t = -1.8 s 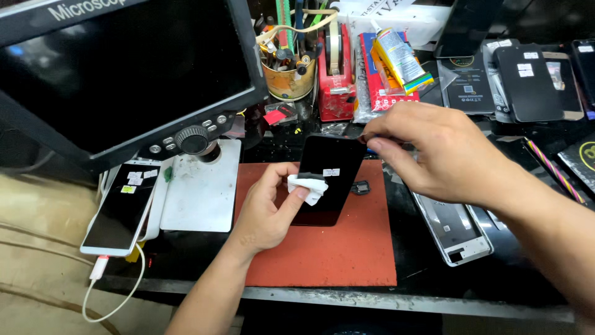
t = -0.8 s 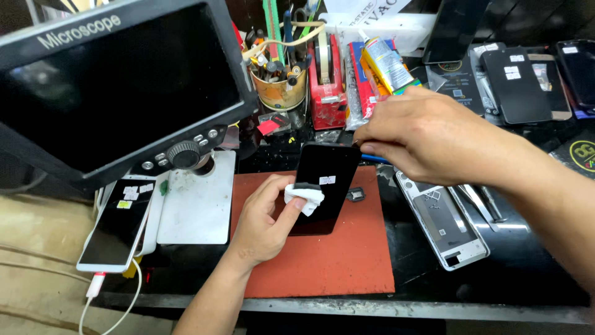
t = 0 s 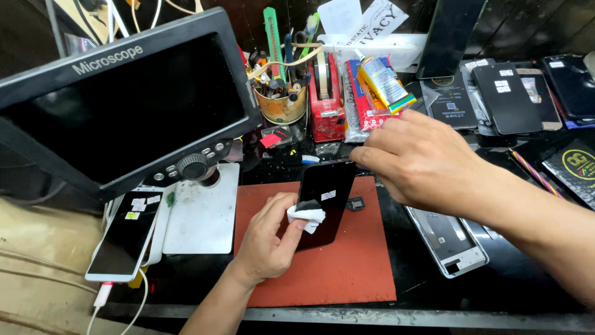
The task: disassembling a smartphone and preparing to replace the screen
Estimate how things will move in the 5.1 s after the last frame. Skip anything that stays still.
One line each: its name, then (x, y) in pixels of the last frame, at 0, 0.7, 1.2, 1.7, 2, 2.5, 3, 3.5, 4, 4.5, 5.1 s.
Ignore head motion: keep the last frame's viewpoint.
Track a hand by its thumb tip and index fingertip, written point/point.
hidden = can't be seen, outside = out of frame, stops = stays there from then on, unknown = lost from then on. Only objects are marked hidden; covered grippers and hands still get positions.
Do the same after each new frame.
black smartphone: (324, 203) (328, 207) (331, 207) (329, 210) (331, 211) (338, 202) (343, 197) stops
white tissue: (306, 218) (308, 219) (306, 220) (270, 189) (250, 229) stops
small razor blade: (352, 160) (357, 169) (359, 175) (361, 178) (360, 182) (356, 185) (352, 171) hidden hidden hidden hidden
left hand: (300, 219)/(303, 207) (300, 222)/(304, 208) (300, 221)/(307, 207) (267, 196)/(265, 169) (282, 213)/(270, 166) (364, 211)/(340, 177) (357, 188)/(338, 163) (353, 188)/(335, 162) (354, 191)/(340, 167) stops
right hand: (373, 159)/(358, 156) (372, 169)/(358, 167) (369, 183)/(357, 178) (368, 189)/(357, 186) (366, 192)/(360, 193) (363, 197)/(350, 187) (361, 179)/(359, 170) (366, 178)/(376, 188) (374, 184)/(381, 188) (366, 186)/(378, 185) (373, 185)/(379, 184)

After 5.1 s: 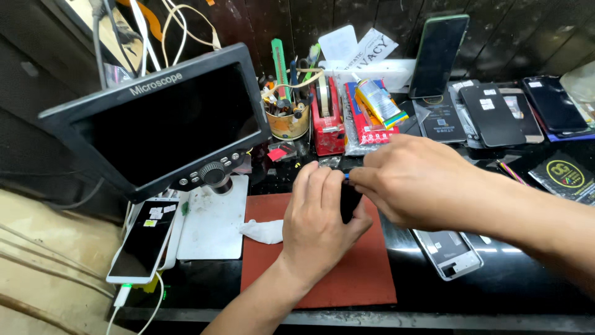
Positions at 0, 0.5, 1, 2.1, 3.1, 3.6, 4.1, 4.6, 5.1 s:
black smartphone: (348, 200) (346, 207) (343, 209) (342, 213) (339, 218) (336, 221) (332, 223) (326, 224) (322, 225)
small razor blade: hidden (353, 186) (351, 186) (350, 188) (355, 205) (350, 207) (348, 207) (336, 217) (327, 216)
left hand: (354, 194)/(338, 173) (355, 203)/(340, 184) (356, 207)/(344, 192) (360, 209)/(349, 193) (352, 211)/(343, 205) (350, 215)/(340, 208) (346, 216)/(339, 209) (319, 219)/(311, 210) (309, 222)/(310, 210)
right hand: (371, 189)/(376, 188) (363, 191)/(370, 199) (358, 197)/(366, 203) (354, 198)/(374, 214) (365, 213)/(354, 201) (360, 217)/(353, 208) (356, 216)/(346, 205) (341, 226)/(338, 215) (331, 224)/(331, 218)

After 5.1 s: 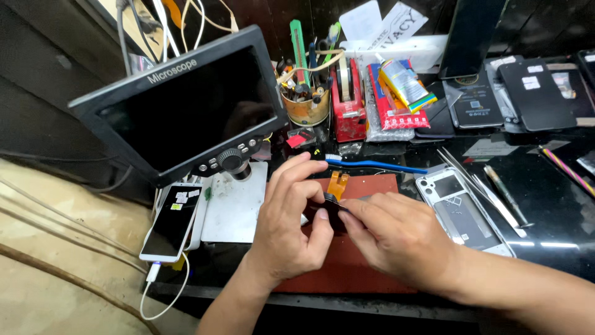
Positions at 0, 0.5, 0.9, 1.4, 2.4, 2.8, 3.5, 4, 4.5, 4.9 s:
black smartphone: (333, 216) (341, 221) (344, 221) (344, 220) (352, 217) (350, 218) (347, 220) (342, 221) stops
plastic sheet printed PRIVACY: (400, 25) (400, 25) (400, 25) (400, 25) (400, 25) (400, 25) (400, 25) (400, 25) (398, 27) (416, 6)
left hand: (320, 212)/(320, 201) (324, 213)/(328, 208) (328, 212)/(334, 207) (329, 212)/(335, 207) (330, 211)/(345, 205) (329, 214)/(345, 208) (360, 215)/(346, 216) (355, 217)/(342, 220) (353, 222)/(343, 221) (357, 218)/(345, 218)
right hand: (344, 215)/(343, 209) (352, 220)/(355, 218) (355, 219)/(364, 225) (356, 219)/(361, 219) (362, 224)/(376, 231) (361, 230)/(364, 227) (370, 242)/(385, 246) (417, 154)/(420, 156) (398, 38)/(410, 8) (441, 16)/outside

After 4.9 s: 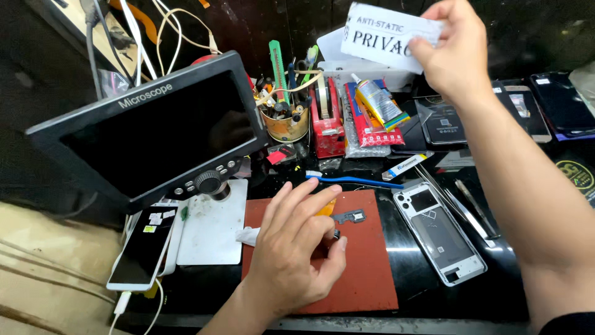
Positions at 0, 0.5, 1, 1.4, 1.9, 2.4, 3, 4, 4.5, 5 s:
black smartphone: (325, 240) (330, 240) (333, 238) (332, 241) (331, 243) (328, 240) (328, 241) (317, 229) (328, 222) (331, 218)
plastic sheet printed PRIVACY: (390, 37) (438, 120) (462, 184) (420, 294) (402, 295) (375, 271) (376, 279) (340, 265) (376, 267) (380, 255)
left hand: (340, 240)/(328, 240) (330, 242)/(333, 234) (321, 240)/(330, 233) (318, 242)/(328, 235) (318, 243)/(328, 234) (313, 246)/(325, 237) (312, 244)/(326, 235) (340, 244)/(284, 206) (339, 231)/(299, 196) (339, 226)/(305, 196)
right hand: (413, 43)/(421, 23) (426, 129)/(430, 115) (411, 192)/(414, 170) (387, 257)/(400, 258) (368, 258)/(365, 246) (351, 254)/(344, 249) (352, 264)/(346, 259) (361, 240)/(357, 228) (366, 231)/(360, 226) (369, 225)/(364, 222)

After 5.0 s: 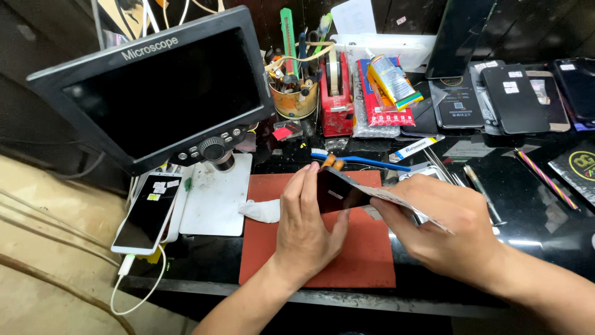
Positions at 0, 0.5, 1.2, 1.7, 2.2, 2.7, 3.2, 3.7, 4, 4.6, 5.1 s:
black smartphone: (337, 193) (350, 193) (328, 177) (310, 174) (310, 182) (307, 182) (305, 184) (323, 193) (325, 189) (326, 179) (324, 183)
plastic sheet printed PRIVACY: (402, 205) (384, 174) (314, 126) (283, 123) (272, 136) (267, 139) (265, 141) (302, 149) (310, 130) (307, 142) (293, 164)
silver phone back housing: (427, 174) (427, 174) (427, 174) (427, 174) (427, 174) (450, 190) (458, 172) (455, 178) stops
left hand: (345, 202)/(313, 168) (349, 205)/(331, 174) (342, 195)/(301, 151) (333, 187)/(284, 151) (337, 193)/(288, 158) (335, 196)/(285, 158) (332, 199)/(282, 159) (345, 211)/(303, 160) (344, 209)/(305, 157) (345, 203)/(303, 153) (294, 169)/(297, 174)
right hand: (377, 198)/(373, 196) (378, 192)/(378, 188) (332, 143)/(352, 156) (371, 267)/(358, 254) (423, 215)/(419, 210) (420, 218)/(421, 215) (423, 191)/(427, 189) (348, 212)/(324, 134) (325, 165)/(318, 138) (367, 169)/(365, 167) (341, 188)/(363, 172)

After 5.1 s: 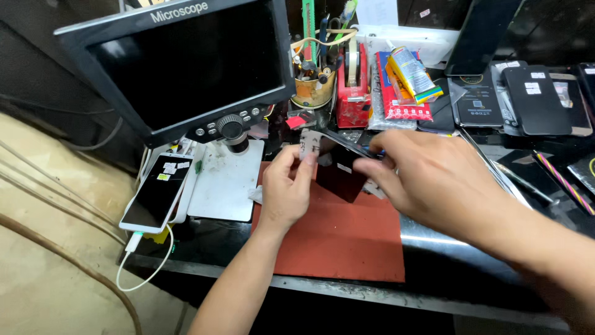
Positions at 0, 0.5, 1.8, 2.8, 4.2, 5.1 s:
black smartphone: (342, 169) (344, 166) (349, 171) (349, 168) (329, 181) (355, 179)
plastic sheet printed PRIVACY: (311, 149) (312, 158) (365, 202) (424, 190) (382, 138) (382, 138)
left hand: (311, 154)/(313, 160) (310, 169)/(313, 173) (308, 167)/(334, 143) (318, 176)/(324, 163) (298, 206)/(285, 176) (268, 206)/(262, 171)
right hand: (361, 174)/(384, 160) (370, 188)/(376, 184) (364, 203)/(368, 201) (449, 203)/(458, 203) (344, 215)/(316, 151) (385, 208)/(378, 144)

